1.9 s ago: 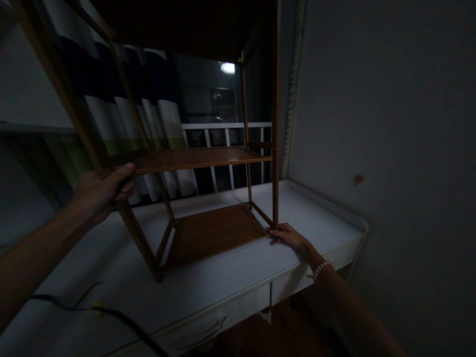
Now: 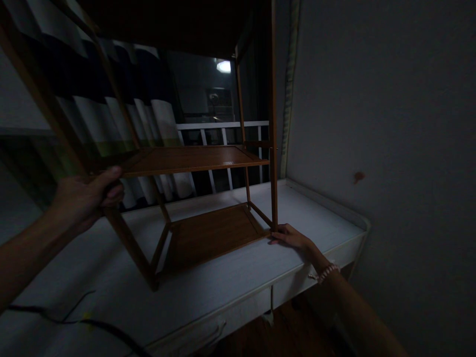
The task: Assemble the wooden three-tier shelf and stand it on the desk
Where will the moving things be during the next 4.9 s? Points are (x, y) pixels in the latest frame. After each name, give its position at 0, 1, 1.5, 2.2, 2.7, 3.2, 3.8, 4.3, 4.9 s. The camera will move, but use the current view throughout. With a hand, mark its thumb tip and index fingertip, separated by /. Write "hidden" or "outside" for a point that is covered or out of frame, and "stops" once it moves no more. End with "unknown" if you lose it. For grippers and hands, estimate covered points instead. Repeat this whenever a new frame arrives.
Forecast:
right hand: (271, 235)/(269, 236) (271, 234)/(276, 229) (272, 233)/(277, 234) (275, 232)/(278, 235) (269, 230)/(266, 240) (266, 231)/(267, 238) (272, 233)/(273, 238) (274, 231)/(272, 229) (275, 230)/(273, 227)

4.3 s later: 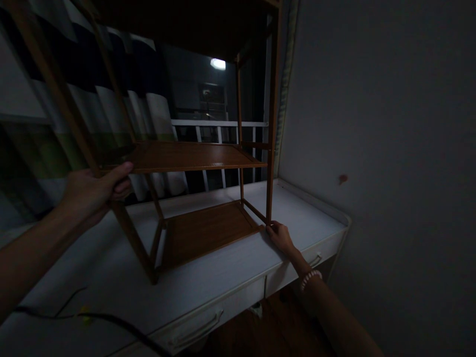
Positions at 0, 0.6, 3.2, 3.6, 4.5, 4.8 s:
loose wooden shelf board: (193, 157) (193, 157) (188, 155) (186, 156) (194, 166) (192, 162)
left hand: (136, 169)/(122, 176) (137, 169)/(121, 175) (127, 166)/(111, 185) (120, 167)/(117, 187) (135, 189)/(116, 175) (123, 188)/(93, 170)
right hand: (268, 227)/(265, 225) (268, 226)/(266, 224) (250, 155)/(250, 160) (250, 153)/(251, 156) (249, 152)/(246, 157) (251, 153)/(247, 158)

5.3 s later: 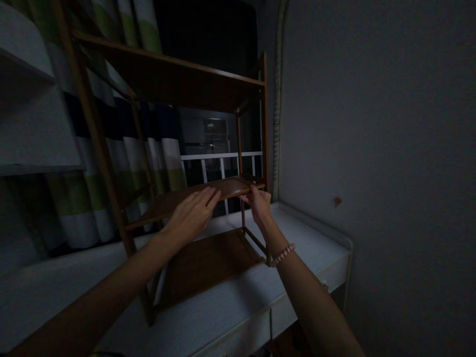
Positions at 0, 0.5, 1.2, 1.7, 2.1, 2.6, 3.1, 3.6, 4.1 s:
left hand: (210, 209)/(220, 194) (202, 201)/(215, 190) (202, 202)/(215, 194) (202, 203)/(215, 194) (201, 203)/(211, 194) (201, 204)/(215, 195) (200, 206)/(214, 197) (201, 204)/(215, 196) (202, 203)/(214, 195)
right hand: (250, 184)/(248, 191) (249, 189)/(244, 194) (264, 188)/(260, 183) (264, 188)/(260, 186) stops

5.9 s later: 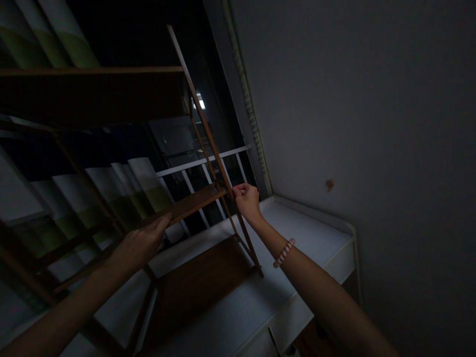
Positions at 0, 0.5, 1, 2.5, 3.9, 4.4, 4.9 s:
wooden three-tier shelf frame: (145, 196) (145, 197) (145, 200) (140, 203) (148, 211) (146, 213) (153, 212)
right hand: (234, 188)/(232, 190) (234, 189)/(232, 190) (229, 193)/(227, 191) (212, 197)/(213, 200) (221, 195)/(221, 197) stops

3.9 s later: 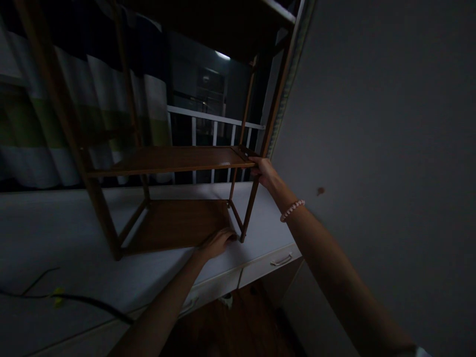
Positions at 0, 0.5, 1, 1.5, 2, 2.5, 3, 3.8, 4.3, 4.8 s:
left hand: (231, 240)/(238, 236) (232, 240)/(239, 234) (234, 236)/(242, 232) (237, 236)/(239, 237) (244, 238)/(239, 237) stops

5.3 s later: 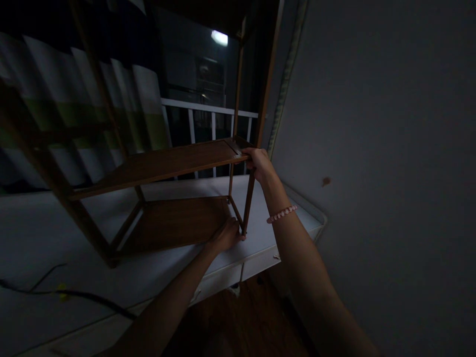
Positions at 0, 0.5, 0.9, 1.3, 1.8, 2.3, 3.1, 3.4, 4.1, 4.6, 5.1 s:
left hand: (244, 238)/(239, 233) (242, 239)/(237, 235) (238, 235)/(237, 235) (239, 236)/(238, 236) (236, 240)/(240, 238) (192, 248)/(195, 249) (129, 263)/(124, 264) (121, 269)/(117, 262) (123, 270)/(120, 266) (122, 270)/(119, 264) (114, 273)/(114, 263)

